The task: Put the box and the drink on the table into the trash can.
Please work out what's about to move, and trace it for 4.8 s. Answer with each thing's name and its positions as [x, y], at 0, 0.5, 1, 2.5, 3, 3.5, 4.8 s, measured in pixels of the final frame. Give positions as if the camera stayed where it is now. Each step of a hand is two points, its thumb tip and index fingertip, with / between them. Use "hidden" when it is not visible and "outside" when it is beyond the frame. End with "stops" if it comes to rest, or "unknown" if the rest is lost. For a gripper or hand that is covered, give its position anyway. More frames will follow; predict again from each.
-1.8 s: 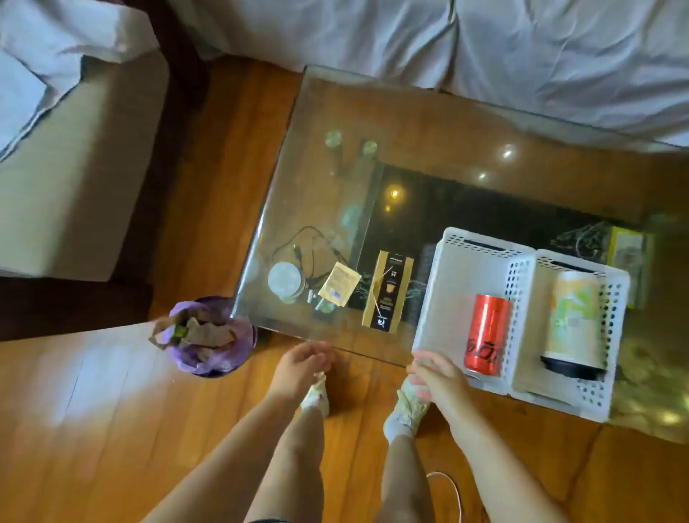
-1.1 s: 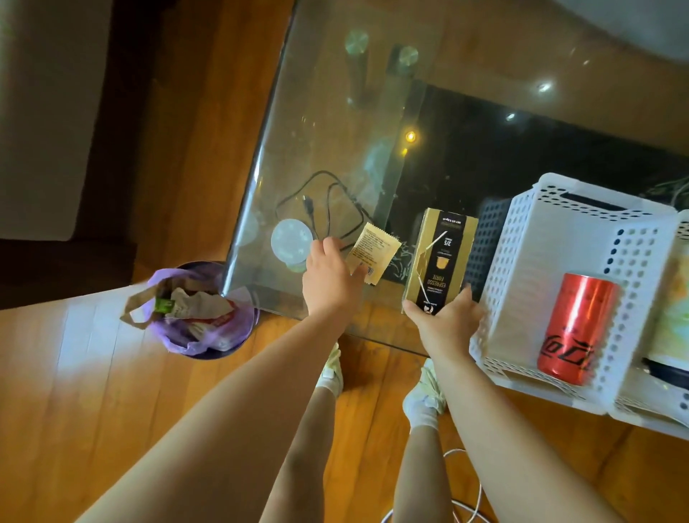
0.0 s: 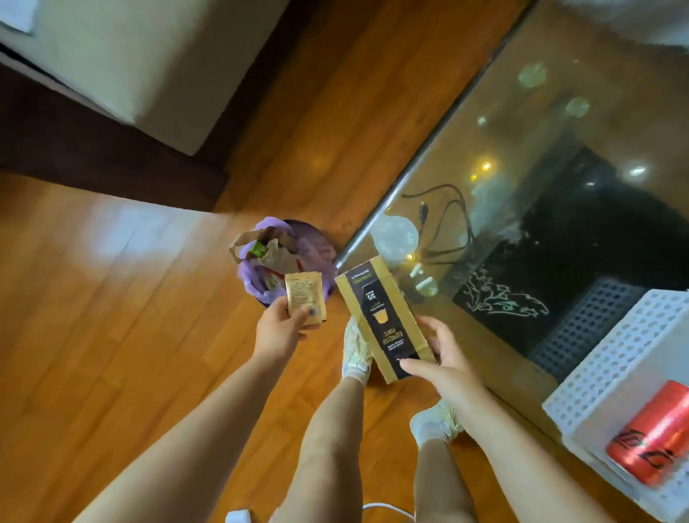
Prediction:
small tan sachet: [306, 298] [257, 283] [255, 279] hidden hidden hidden hidden
black and gold coffee box: [383, 318] [320, 288] [307, 276] [307, 276] [307, 276] [307, 276] hidden
red cola can: [652, 431] [652, 431] [652, 431] [645, 418] [687, 432] [669, 424] [263, 291]
paper drink cup with black lid: hidden hidden hidden outside outside outside [282, 272]
left hand: [304, 307]/[307, 299] [265, 292]/[255, 287] [300, 310]/[303, 299] [665, 437]/[626, 401] outside/[684, 436] [686, 434]/[659, 418] [253, 286]/[263, 294]
right hand: [398, 359]/[414, 318] [304, 303]/[335, 279] [374, 323]/[371, 301] outside outside outside [280, 264]/[305, 259]

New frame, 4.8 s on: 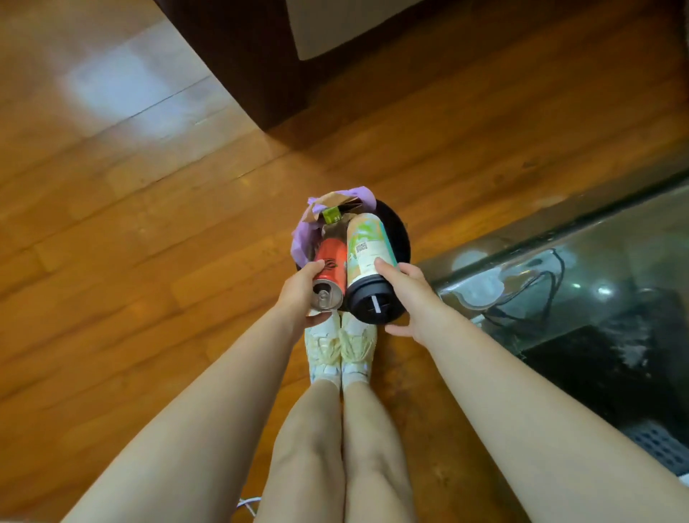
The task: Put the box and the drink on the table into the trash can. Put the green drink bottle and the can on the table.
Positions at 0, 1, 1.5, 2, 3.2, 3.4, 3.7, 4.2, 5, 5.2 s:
red cola can: [329, 272] [326, 244] stops
paper drink cup with black lid: [370, 266] [351, 260] stops
left hand: [325, 262]/[324, 274] [189, 427]/[220, 412] outside outside unknown
right hand: [377, 259]/[394, 262] [463, 436]/[450, 430] outside outside outside outside outside outside outside outside

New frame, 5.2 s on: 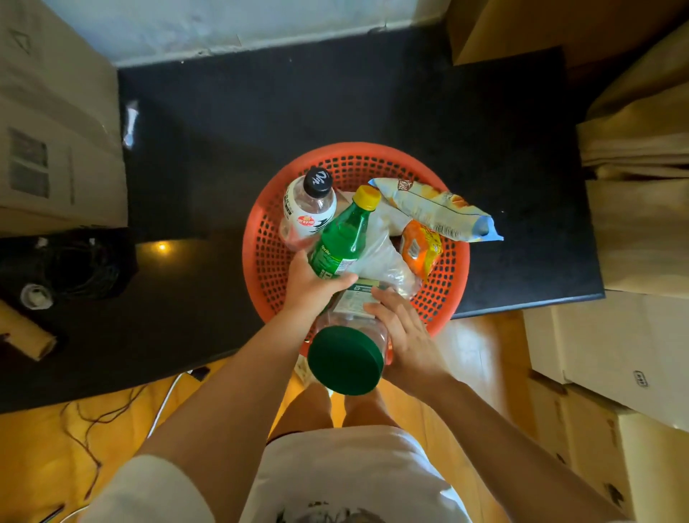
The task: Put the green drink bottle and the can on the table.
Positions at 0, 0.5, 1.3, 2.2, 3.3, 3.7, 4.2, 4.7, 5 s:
green Sprite bottle: [341, 239] [337, 245] [225, 316] outside outside outside outside outside outside
clear jar with green lid: [350, 341] [353, 338] [420, 407] outside outside outside outside outside outside
left hand: [356, 279]/[326, 241] [350, 281]/[335, 241] [257, 343]/[266, 295] outside outside outside unknown
right hand: [356, 357]/[367, 303] [353, 353]/[368, 301] [390, 433]/[439, 376] outside outside outside outside outside outside

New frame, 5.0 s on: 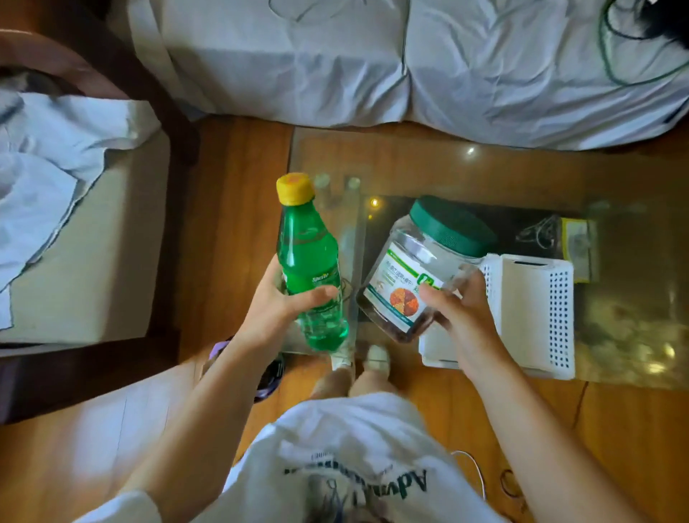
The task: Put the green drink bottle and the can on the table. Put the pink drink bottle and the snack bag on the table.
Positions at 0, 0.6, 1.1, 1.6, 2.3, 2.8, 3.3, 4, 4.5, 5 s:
green Sprite bottle: [310, 265] [334, 239] [329, 254] [340, 232] stops
clear jar with green lid: [424, 270] [384, 221] [386, 247] [391, 253] hidden hidden hidden hidden hidden hidden
left hand: [336, 296]/[320, 258] [356, 244]/[335, 222] [345, 261]/[329, 227] [322, 288]/[312, 282] outside outside outside outside outside outside
right hand: [416, 292]/[436, 258] [379, 252]/[400, 214] [384, 275]/[404, 237] [413, 289]/[414, 285] [235, 406]/[236, 395] outside outside outside outside outside

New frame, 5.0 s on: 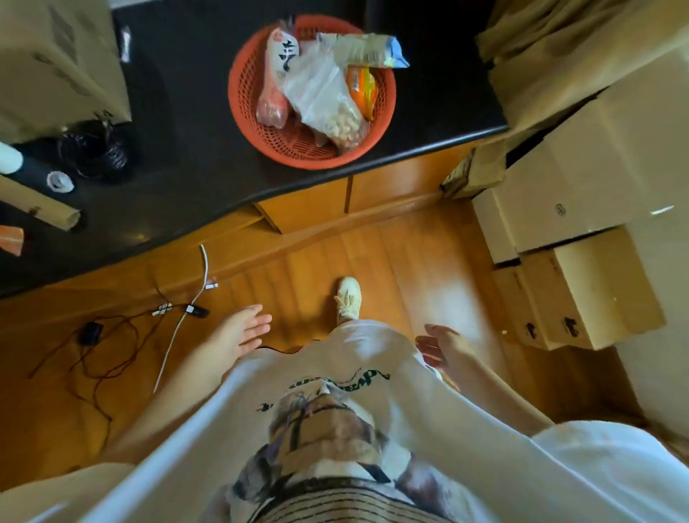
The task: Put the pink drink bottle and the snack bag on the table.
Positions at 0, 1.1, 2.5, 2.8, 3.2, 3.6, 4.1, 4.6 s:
pink drink bottle with black cap: [278, 75] [278, 75] [340, 85] [403, 158] [440, 458] outside outside outside
blue bread snack bag: [364, 51] [364, 51] [431, 156] [458, 269] outside outside outside outside
left hand: [256, 306]/[265, 306] [262, 67]/[249, 59] [342, 59]/[355, 85] [413, 139]/[423, 169] [459, 522]/[449, 489] outside outside outside
right hand: [427, 331]/[421, 330] [377, 19]/[398, 13] [441, 143]/[436, 147] [452, 253]/[457, 255] outside outside outside outside

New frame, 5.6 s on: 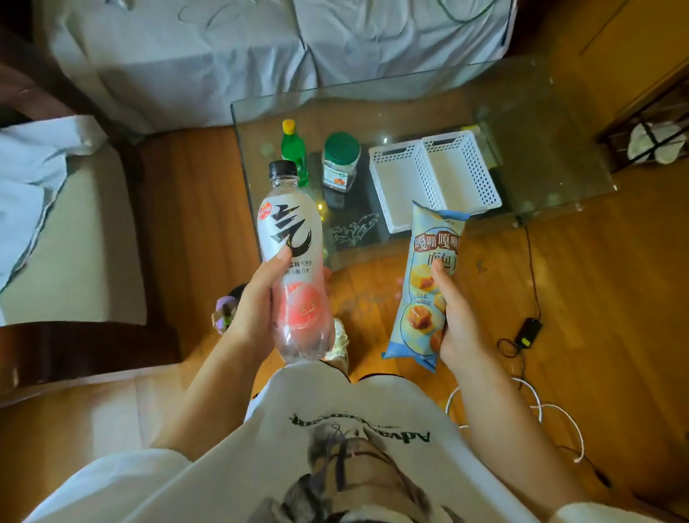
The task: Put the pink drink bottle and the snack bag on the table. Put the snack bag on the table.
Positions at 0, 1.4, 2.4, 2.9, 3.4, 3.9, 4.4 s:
pink drink bottle with black cap: [295, 262] [307, 192] [307, 198] [307, 198] hidden hidden hidden
blue bread snack bag: [426, 286] [343, 203] [342, 199] hidden hidden hidden hidden
left hand: [299, 256]/[322, 261] [321, 204]/[307, 188] [292, 270]/[291, 263] [318, 457]/[318, 451] outside outside unknown
right hand: [430, 263]/[411, 263] [336, 205]/[341, 202] [374, 218]/[370, 218] [277, 281]/[278, 284] [219, 519]/[219, 518] outside outside

